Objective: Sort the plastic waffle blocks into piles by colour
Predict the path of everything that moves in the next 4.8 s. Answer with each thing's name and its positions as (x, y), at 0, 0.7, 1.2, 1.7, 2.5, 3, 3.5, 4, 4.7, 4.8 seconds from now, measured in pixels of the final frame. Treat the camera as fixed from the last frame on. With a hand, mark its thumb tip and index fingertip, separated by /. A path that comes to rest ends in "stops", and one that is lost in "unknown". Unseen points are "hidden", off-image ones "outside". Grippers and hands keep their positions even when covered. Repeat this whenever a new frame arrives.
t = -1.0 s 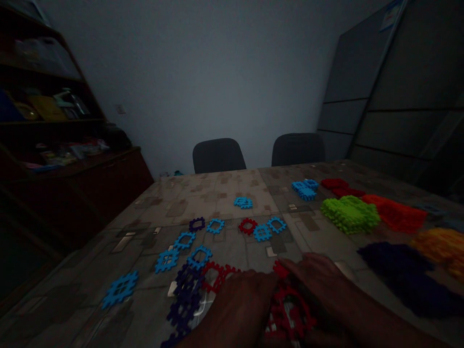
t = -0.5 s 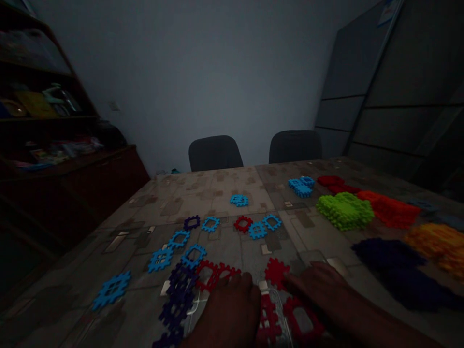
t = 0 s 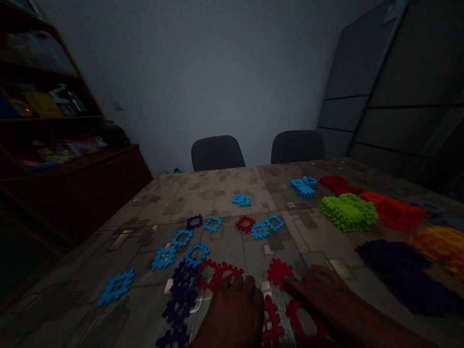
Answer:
red open-frame square block: (210, 274) (210, 274) (210, 274) (210, 274) (210, 274) (210, 274) (212, 274) (217, 267) (280, 270) (280, 270)
left hand: (255, 314)/(255, 305) (251, 317)/(246, 290) unknown
right hand: (309, 341)/(279, 282) (275, 247)/(256, 233) (251, 232)/(244, 228) (239, 222)/(238, 219) (307, 302)/(288, 297) (316, 342)/(281, 292) (314, 334)/(283, 290) (305, 338)/(280, 290) (303, 328)/(278, 295) (304, 329)/(278, 293)

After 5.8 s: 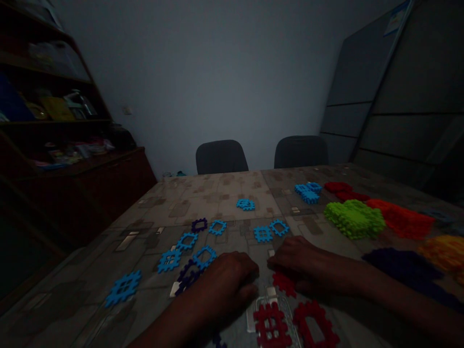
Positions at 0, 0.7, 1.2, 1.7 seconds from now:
red open-frame square block: (286, 281) (330, 293) (327, 304) hidden
left hand: (248, 293)/(250, 296) (246, 291)/(250, 293) (245, 290)/(251, 291) (261, 331)/(257, 303)
right hand: (299, 283)/(275, 276) (347, 318)/(314, 266) (341, 330)/(305, 265) outside/(290, 287)

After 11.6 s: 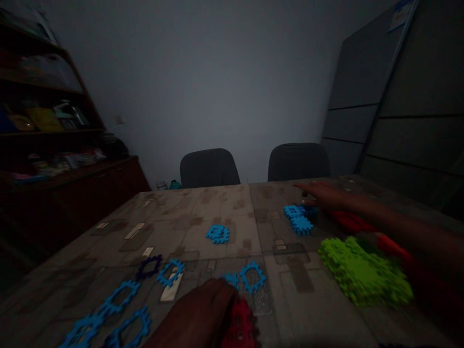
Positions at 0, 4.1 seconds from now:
left hand: outside/(242, 314) outside/(95, 344)
right hand: (301, 203)/(293, 190) (319, 276)/(278, 260)

